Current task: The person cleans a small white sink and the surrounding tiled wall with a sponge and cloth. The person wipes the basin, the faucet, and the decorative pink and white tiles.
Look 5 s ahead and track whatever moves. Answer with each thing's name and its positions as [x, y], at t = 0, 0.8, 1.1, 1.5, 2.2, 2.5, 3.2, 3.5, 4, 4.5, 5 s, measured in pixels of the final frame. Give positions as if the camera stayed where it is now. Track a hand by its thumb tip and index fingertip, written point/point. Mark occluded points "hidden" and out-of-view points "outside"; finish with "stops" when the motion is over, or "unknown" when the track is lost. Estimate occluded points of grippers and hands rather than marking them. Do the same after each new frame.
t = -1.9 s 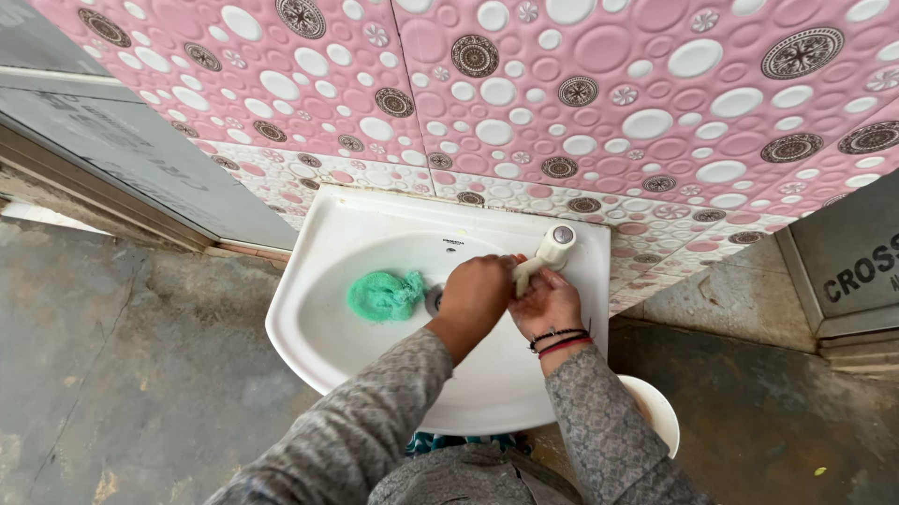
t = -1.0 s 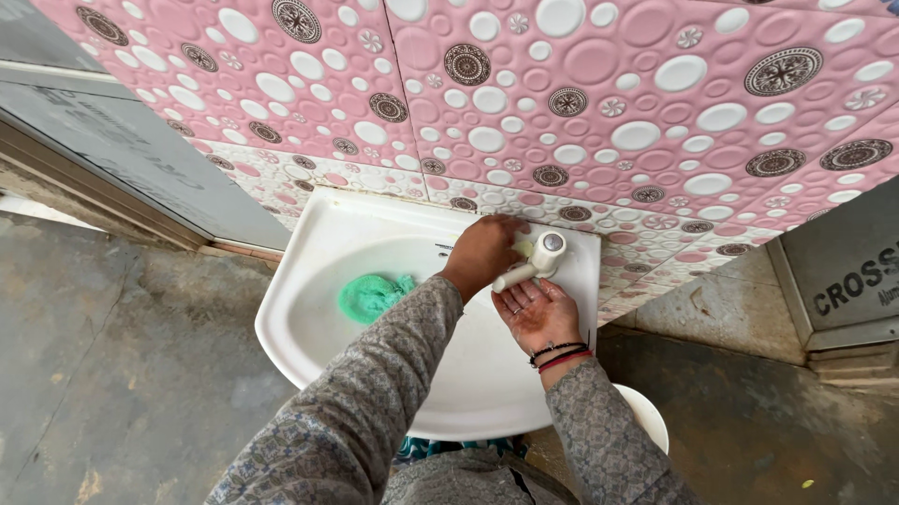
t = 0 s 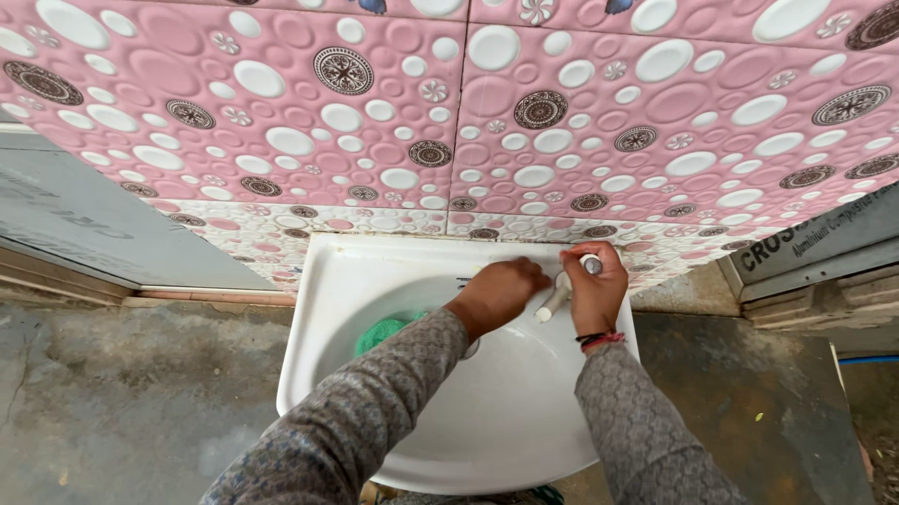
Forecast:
small pale yellow soap: hidden hidden [562, 250] [543, 244] hidden hidden [551, 237] [522, 253] [526, 256] hidden hidden
left hand: [528, 295]/[547, 287] [593, 236]/[592, 246] [585, 238]/[585, 233] [539, 230]/[556, 226] [559, 237]/[560, 241] [553, 225]/[562, 232] [591, 229]/[584, 229] [534, 236]/[530, 230] [535, 230]/[545, 232] [532, 234]/[540, 237] [552, 232]/[550, 237]
right hand: [566, 257]/[572, 256] [619, 251]/[588, 240] [612, 234]/[575, 227] [602, 234]/[569, 234] [594, 237]/[565, 235] [603, 261]/[578, 244] [585, 278]/[585, 259] [580, 227]/[568, 259] [591, 259]/[578, 253] [584, 232]/[562, 261] [591, 233]/[559, 235]

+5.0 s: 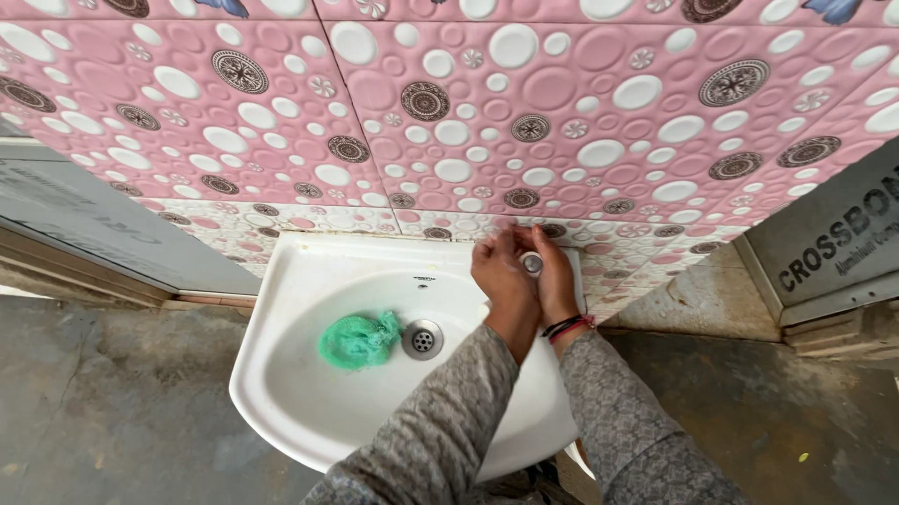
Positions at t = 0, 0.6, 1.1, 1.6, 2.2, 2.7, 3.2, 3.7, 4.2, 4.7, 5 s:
small pale yellow soap: hidden hidden [489, 266] hidden hidden hidden hidden hidden hidden hidden [505, 255]
left hand: [505, 229]/[504, 234] [496, 233]/[488, 237] [486, 255]/[492, 243] [521, 292]/[514, 282] [522, 295]/[503, 296] [506, 310]/[493, 301] [501, 314]/[491, 311] [495, 332]/[480, 315] [487, 324]/[481, 306] [504, 258]/[501, 259] [521, 269]/[527, 241]
right hand: [541, 229]/[513, 233] [506, 257]/[518, 244] [509, 280]/[522, 260] [530, 230]/[522, 262] [512, 257]/[524, 246] [501, 269]/[521, 256] [514, 239]/[519, 269] [490, 266]/[517, 278] [526, 252]/[526, 252] [531, 234]/[522, 263] [531, 276]/[544, 252]

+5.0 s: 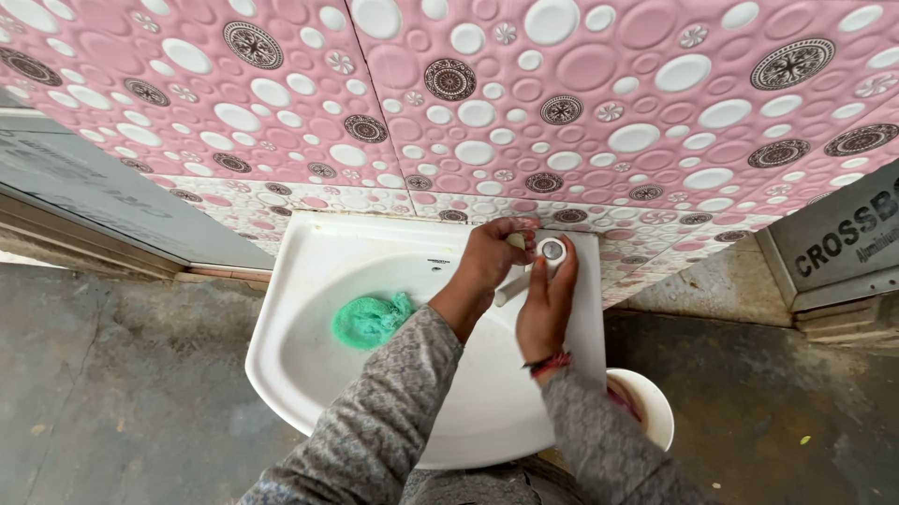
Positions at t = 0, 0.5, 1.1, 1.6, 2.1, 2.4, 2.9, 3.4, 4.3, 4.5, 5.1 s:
left hand: [531, 257]/[538, 228] [514, 264]/[514, 263] [539, 284]/[527, 298] [521, 294]/[500, 284] [522, 269]/[515, 306] [512, 291]/[508, 304] [487, 284]/[489, 289] [486, 258]/[492, 261] [514, 302]/[528, 297] [516, 291]/[523, 287] [507, 298]/[511, 276]
right hand: [542, 264]/[557, 240] [518, 248]/[528, 253] [519, 219]/[536, 254] [527, 263]/[521, 256] [561, 216]/[548, 234] [521, 257]/[546, 240] [531, 288]/[545, 277] [532, 280]/[503, 289] [533, 273]/[497, 249] [520, 281]/[493, 259] [516, 281]/[498, 254]

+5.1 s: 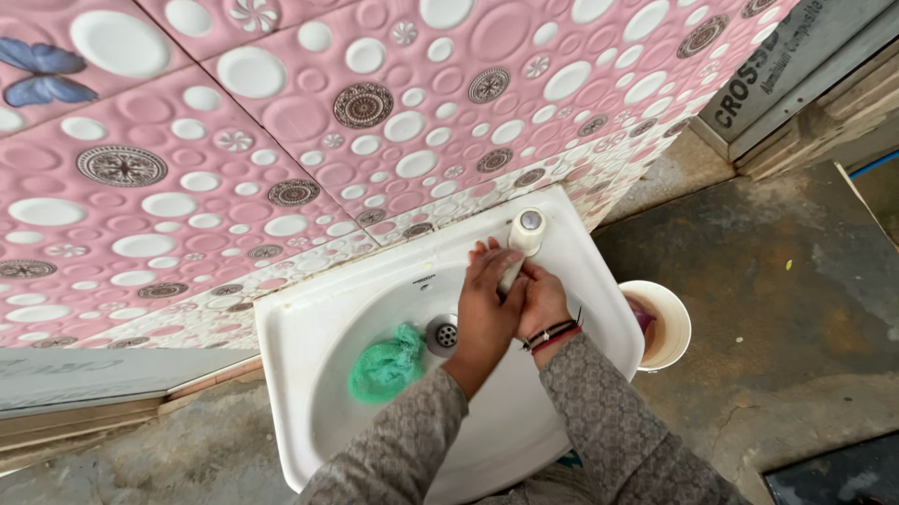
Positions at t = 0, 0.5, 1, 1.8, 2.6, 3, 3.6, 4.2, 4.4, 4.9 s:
left hand: [521, 282]/[515, 259] [518, 274]/[515, 264] [492, 268]/[499, 265] [522, 265]/[518, 246] [497, 279]/[503, 274] [507, 261]/[500, 261] [465, 263]/[471, 260] [514, 282]/[496, 269] stops
right hand: [518, 260]/[489, 242] [533, 262]/[496, 260] [525, 261]/[496, 261] [531, 241]/[500, 238] [526, 266]/[505, 268] [507, 247]/[486, 243] [516, 257]/[498, 262] [520, 279]/[502, 266] [527, 274]/[505, 266] [530, 257]/[514, 262]

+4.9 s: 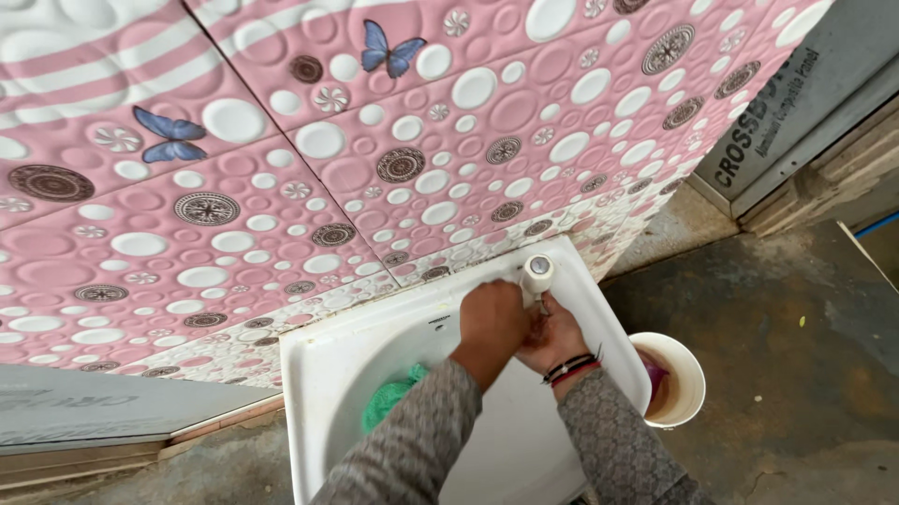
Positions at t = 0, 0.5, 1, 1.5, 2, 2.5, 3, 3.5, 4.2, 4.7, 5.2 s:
green mesh scrubber: [389, 400] [389, 400] [389, 400] [389, 400] [389, 400] [389, 400] [389, 400] [389, 400] [468, 453] [454, 486] outside
left hand: [530, 313]/[512, 307] [526, 335]/[505, 326] [497, 345]/[484, 346] [484, 299]/[484, 307] [475, 267]/[476, 280] [498, 282]/[505, 283] [411, 319]/[418, 316] [383, 370]/[400, 350] [460, 431]/[459, 427] [455, 459]/[446, 454] [520, 478]/[511, 464]
right hand: [548, 293]/[533, 297] [535, 299]/[518, 310] [513, 312]/[496, 331] [529, 292]/[509, 296] [537, 308]/[506, 325] [515, 312]/[510, 318] [554, 293]/[521, 323] [507, 333]/[487, 347] [481, 435]/[469, 413] [525, 419]/[523, 398] [504, 445]/[498, 424]

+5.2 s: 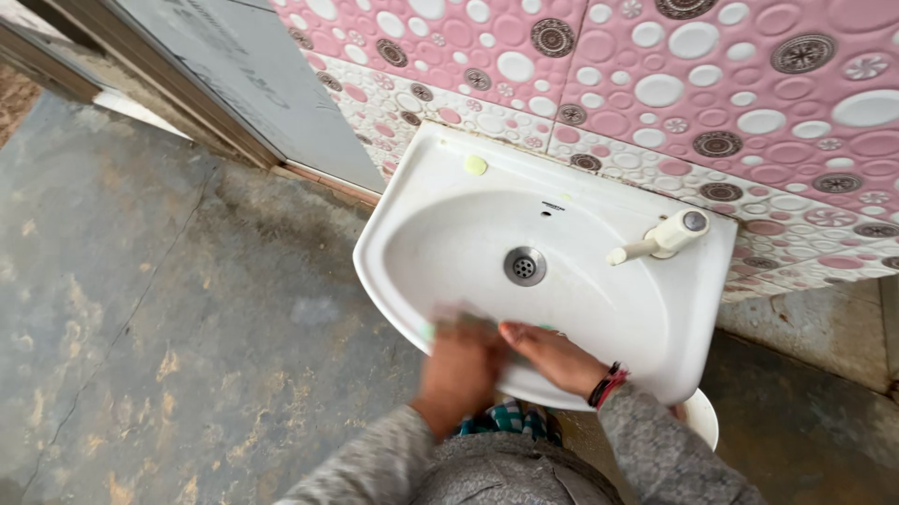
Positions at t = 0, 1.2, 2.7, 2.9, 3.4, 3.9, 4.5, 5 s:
green mesh scrubber: [464, 327] [429, 293] hidden [465, 299] [548, 354] [486, 328] [498, 304] hidden
left hand: [498, 362]/[498, 351] [419, 307]/[427, 303] [527, 349]/[519, 351] [471, 322]/[467, 315] [560, 395]/[567, 377] [496, 355]/[491, 340] [486, 329]/[481, 326] [476, 302]/[470, 304]
right hand: [507, 331]/[508, 322] [461, 346]/[468, 317] [526, 315]/[521, 313] [493, 322]/[489, 317] [563, 340]/[557, 336] [481, 350]/[504, 315] [484, 339]/[500, 319] [481, 323]/[492, 329]

